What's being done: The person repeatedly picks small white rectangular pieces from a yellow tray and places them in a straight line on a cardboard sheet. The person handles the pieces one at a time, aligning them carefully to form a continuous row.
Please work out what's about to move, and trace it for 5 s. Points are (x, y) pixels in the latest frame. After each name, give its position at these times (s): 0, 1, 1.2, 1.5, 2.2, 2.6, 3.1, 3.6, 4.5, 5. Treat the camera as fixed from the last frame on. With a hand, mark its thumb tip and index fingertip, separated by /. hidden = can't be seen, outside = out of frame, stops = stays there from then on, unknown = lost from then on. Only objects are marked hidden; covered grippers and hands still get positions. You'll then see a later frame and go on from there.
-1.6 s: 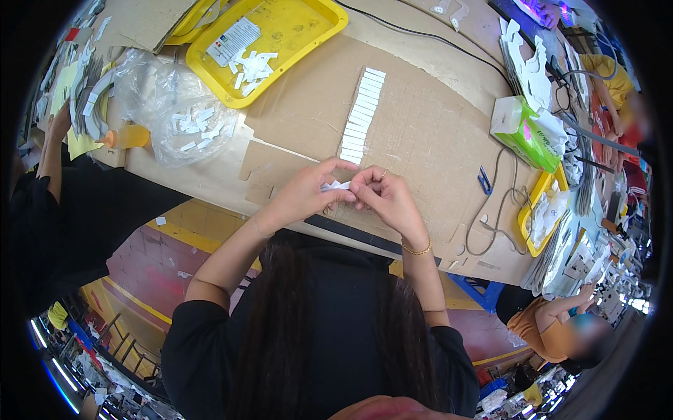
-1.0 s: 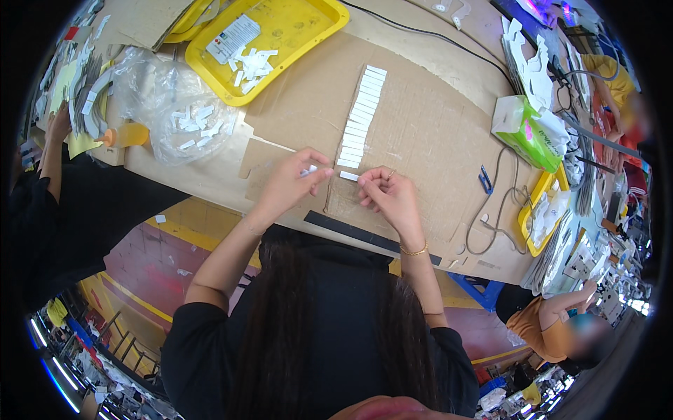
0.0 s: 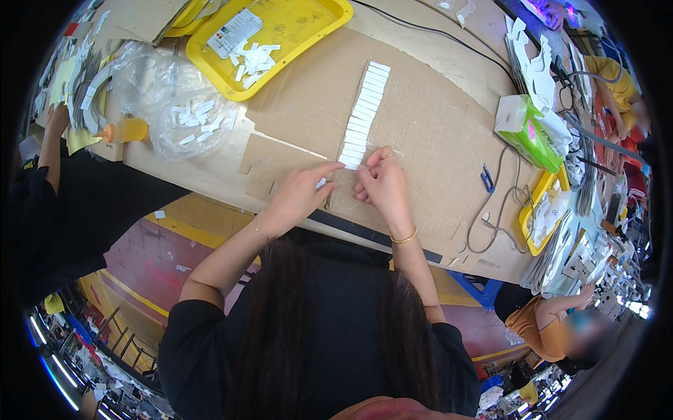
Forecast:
bunch of small white pieces: (321, 184) (331, 193) (332, 193) (309, 182) (322, 193) (328, 193) (320, 195) (316, 189) (316, 196) (329, 197)
small white rectangular piece: hidden hidden (344, 193) (347, 177) stops
small white rectangular piece: hidden hidden hidden hidden hidden hidden (340, 191) (346, 189) (345, 178) (345, 178)
left hand: (339, 185)/(342, 163) (349, 209)/(353, 165) (351, 209)/(352, 167) (328, 188)/(329, 166) (333, 194)/(341, 172) (344, 205)/(349, 166) (347, 200)/(349, 185) (341, 190)/(337, 194) (333, 196)/(340, 179) (348, 205)/(348, 163)
right hand: (361, 164)/(367, 170) (347, 194)/(351, 195) (352, 191)/(354, 193) (360, 176)/(360, 182) (355, 173)/(356, 179) (353, 188)/(359, 183) (351, 188)/(354, 188) (353, 190)/(353, 195) (352, 179)/(354, 185) (353, 189)/(356, 190)

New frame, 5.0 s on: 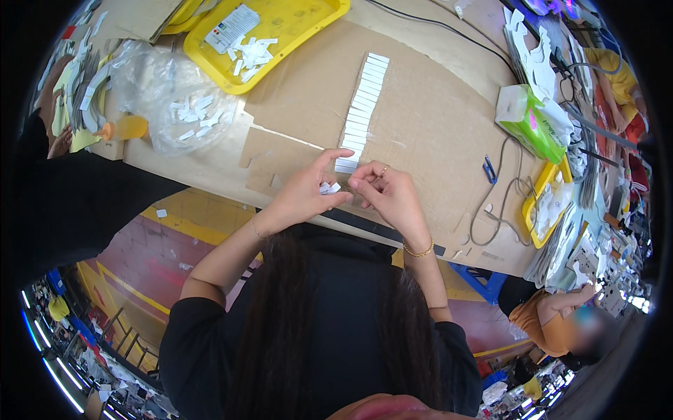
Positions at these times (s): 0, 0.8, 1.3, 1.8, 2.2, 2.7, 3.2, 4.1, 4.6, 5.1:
bunch of small white pieces: (329, 189) (315, 182) (309, 187) hidden hidden hidden hidden hidden hidden hidden
left hand: (349, 197)/(348, 154) (342, 183)/(336, 189) (332, 188)/(334, 180) (333, 195)/(338, 178) (352, 158)/(355, 156) (369, 150)/(367, 136) (368, 152)/(368, 152) (366, 164)/(363, 163) (363, 163)/(359, 162) (355, 162)/(357, 166)
right hand: (354, 180)/(357, 181) (355, 181)/(356, 186) (354, 178)/(356, 184) (362, 176)/(372, 177) (352, 175)/(355, 167) (353, 164)/(357, 157) (372, 156)/(375, 155) (381, 157)/(377, 157) (378, 154)/(377, 155) (388, 159)/(383, 162)

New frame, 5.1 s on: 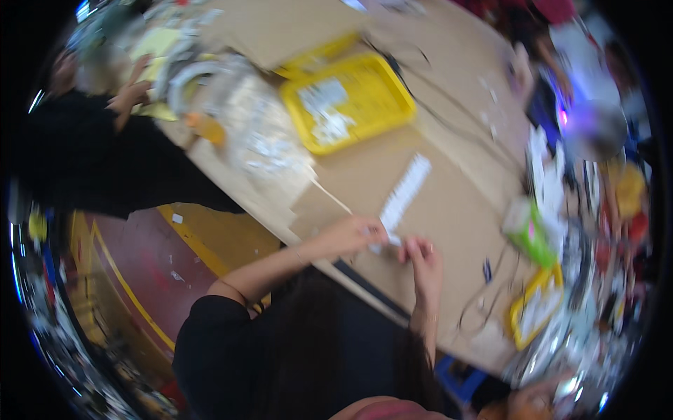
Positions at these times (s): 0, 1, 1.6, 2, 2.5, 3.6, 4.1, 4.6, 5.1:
bunch of small white pieces: hidden (342, 270) (346, 263) (348, 259) (350, 255) (362, 231) (354, 230) (328, 234) (337, 239)
small white rectangular piece: (394, 240) (392, 251) (393, 246) (400, 248) (407, 240) (389, 238) (390, 245) (369, 252) (369, 247)
left hand: (384, 237)/(384, 241) (388, 238)/(384, 255) (387, 241)/(388, 244) (368, 230)/(363, 238) (367, 211)/(364, 224) (374, 205)/(378, 214) (361, 206)/(367, 213) (342, 216)/(352, 222) (357, 244)/(364, 248)
right hand: (410, 242)/(405, 243) (401, 254)/(404, 249) (401, 249)/(399, 250) (407, 253)/(406, 254) (415, 244)/(415, 245) (399, 243)/(396, 243) (401, 247)/(397, 249) (379, 257)/(374, 259) (377, 249)/(376, 253)

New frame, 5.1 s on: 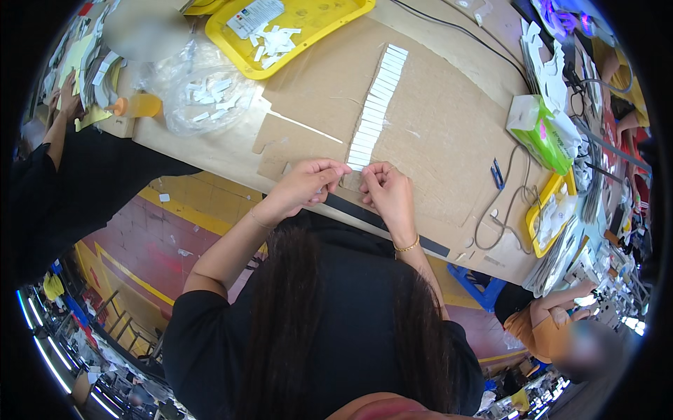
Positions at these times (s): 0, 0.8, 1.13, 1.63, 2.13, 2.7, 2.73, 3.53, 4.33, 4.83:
bunch of small white pieces: (314, 170) (333, 174) (356, 164) (366, 151) (369, 151) (368, 154) (367, 155) (373, 154) (361, 157) (363, 145)
left hand: (339, 170)/(350, 172) (344, 138)/(364, 147) (366, 123)/(383, 123) (380, 114)/(390, 126) (386, 117)/(394, 126) (385, 128)/(390, 135) (384, 129)/(389, 137) (391, 132)/(392, 143) (383, 139)/(380, 154) (385, 143)/(384, 151)
right hand: (365, 170)/(365, 175) (379, 168)/(383, 163) (368, 167)/(372, 160) (380, 149)/(389, 145) (381, 145)/(390, 147) (382, 152)/(392, 152) (382, 154)/(392, 153) (390, 151)/(398, 150) (391, 150)/(400, 149) (397, 146)/(399, 146)

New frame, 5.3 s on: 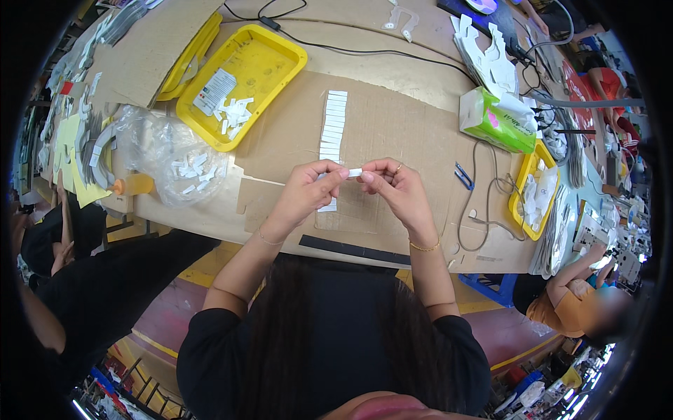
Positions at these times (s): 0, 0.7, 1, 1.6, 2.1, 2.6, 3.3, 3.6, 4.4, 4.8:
bunch of small white pieces: (322, 176) hidden hidden hidden (306, 172) (316, 172) (335, 176) (342, 188) (325, 187) (315, 186)
small white rectangular piece: (354, 172) (360, 133) (358, 97) stops
small white rectangular piece: hidden hidden hidden hidden hidden hidden hidden hidden (345, 159) (352, 142)
left hand: (344, 171)/(348, 179) (331, 150)/(338, 160) (330, 155)/(337, 165) (326, 154)/(331, 162) (314, 151)/(320, 150) (321, 162)/(328, 145) (340, 162)/(331, 134) (349, 174)/(339, 140) (335, 165)/(341, 172) (325, 154)/(338, 167)
right hand: (367, 172)/(363, 171) (373, 135)/(372, 139) (368, 97)/(368, 103) (369, 95)/(369, 104) (370, 98)/(370, 103) (369, 93)/(374, 99) (337, 135)/(340, 139) (338, 163)/(342, 165) (357, 151)/(358, 158) (366, 139)/(364, 144)

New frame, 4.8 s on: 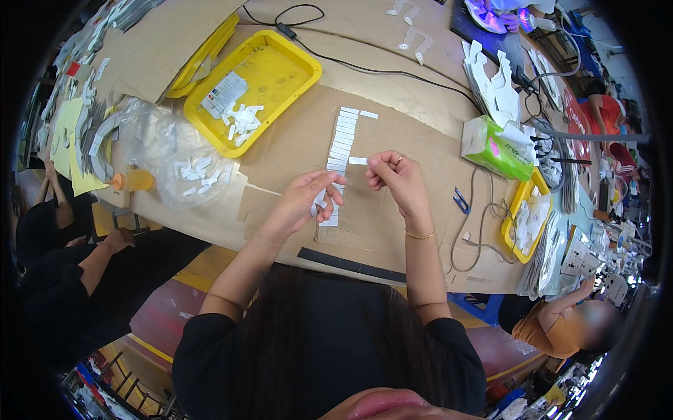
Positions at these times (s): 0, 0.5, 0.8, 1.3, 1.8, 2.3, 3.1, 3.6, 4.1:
bunch of small white pieces: (319, 201) (324, 199) (325, 184) hidden hidden hidden (332, 152) (307, 175) (302, 177)
small white rectangular piece: (359, 161) (356, 180) (360, 187) (372, 140) (365, 119) stops
left hand: (332, 170)/(343, 183) (345, 170)/(347, 182) (350, 183)/(350, 188) (341, 166)/(345, 172) (355, 142)/(355, 130) (366, 143)/(361, 123) (336, 130)/(349, 133) (304, 154)/(316, 156) (301, 155)/(312, 157)
right hand: (373, 158)/(370, 164) (372, 181)/(372, 174) (374, 185)/(370, 179) (378, 142)/(377, 149) (372, 121)/(372, 128) (376, 122)/(377, 128) (374, 139)/(380, 143) (338, 207)/(343, 209) (343, 205)/(347, 206)

